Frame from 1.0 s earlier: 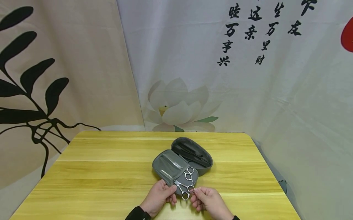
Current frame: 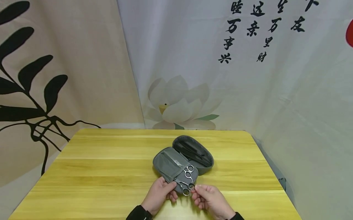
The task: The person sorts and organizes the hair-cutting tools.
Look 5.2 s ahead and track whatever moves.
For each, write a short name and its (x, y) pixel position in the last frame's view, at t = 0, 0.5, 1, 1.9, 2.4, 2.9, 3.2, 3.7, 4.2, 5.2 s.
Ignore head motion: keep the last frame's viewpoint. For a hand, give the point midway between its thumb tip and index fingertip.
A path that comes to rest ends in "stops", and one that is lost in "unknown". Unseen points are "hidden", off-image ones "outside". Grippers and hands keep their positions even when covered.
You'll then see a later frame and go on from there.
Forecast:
silver hair-cutting scissors: (179, 182) (181, 180) (180, 180) (178, 180) (177, 181) (175, 179) stops
left hand: (174, 183) (175, 183) (175, 185) (168, 179) (169, 182) (170, 178) (164, 174) (178, 187) stops

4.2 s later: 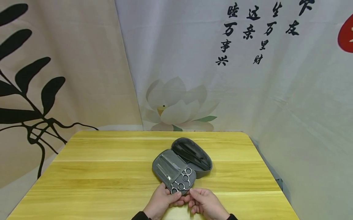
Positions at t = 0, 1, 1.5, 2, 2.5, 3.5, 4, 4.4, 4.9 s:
gray zippered tool case: (182, 164) (187, 167) (187, 167) (187, 167) (187, 168) (178, 164) (176, 163) (175, 162) (173, 162)
silver hair-cutting scissors: (170, 180) (173, 180) (173, 179) (174, 179) (173, 178) (157, 164) (156, 159) (155, 156) (156, 154)
left hand: (177, 188) (179, 188) (179, 188) (180, 190) (178, 188) (153, 171) (153, 170) (151, 169) (151, 167)
right hand: (185, 194) (184, 194) (186, 193) (186, 194) (185, 194) (186, 188) (191, 187) (193, 184) (193, 183)

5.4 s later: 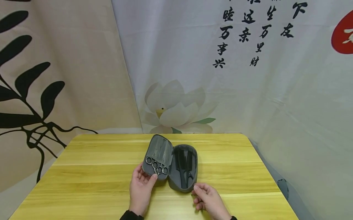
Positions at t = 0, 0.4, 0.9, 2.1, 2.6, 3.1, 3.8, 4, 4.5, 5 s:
gray zippered tool case: (171, 164) (171, 165) (175, 167) (179, 173) (178, 174) (178, 174) (180, 177) (179, 179) (177, 181) (177, 181)
silver hair-cutting scissors: (154, 156) (157, 155) (162, 157) hidden hidden hidden hidden hidden hidden hidden
left hand: (148, 168) (149, 166) (155, 170) (177, 195) (166, 177) (163, 177) (161, 178) (161, 179) (164, 182) (164, 183)

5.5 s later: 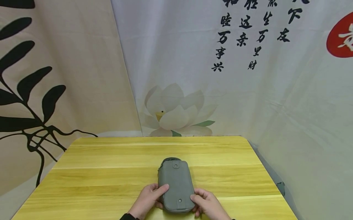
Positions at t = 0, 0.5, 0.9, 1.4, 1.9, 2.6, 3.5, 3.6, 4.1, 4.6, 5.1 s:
gray zippered tool case: (176, 185) (176, 187) (175, 190) (175, 190) (175, 190) (175, 193) stops
right hand: (187, 194) (187, 192) (187, 193) (186, 171) (172, 164) (157, 176) (156, 167) stops

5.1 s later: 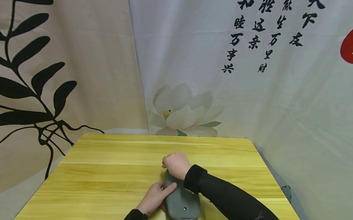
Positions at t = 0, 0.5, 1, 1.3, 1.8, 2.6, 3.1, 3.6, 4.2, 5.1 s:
left hand: (172, 187) (166, 172) stops
right hand: (162, 165) (159, 172) (160, 170) (163, 167) (165, 166) (171, 166) (178, 166) (182, 167) (188, 168) (185, 168)

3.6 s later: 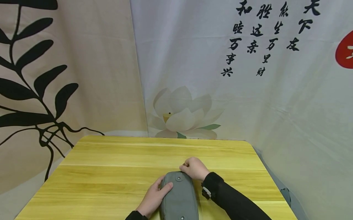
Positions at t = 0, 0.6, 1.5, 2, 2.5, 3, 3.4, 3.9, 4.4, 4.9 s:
right hand: (182, 170) (188, 171) (184, 170) (185, 171) (188, 173) (191, 176) (191, 177) stops

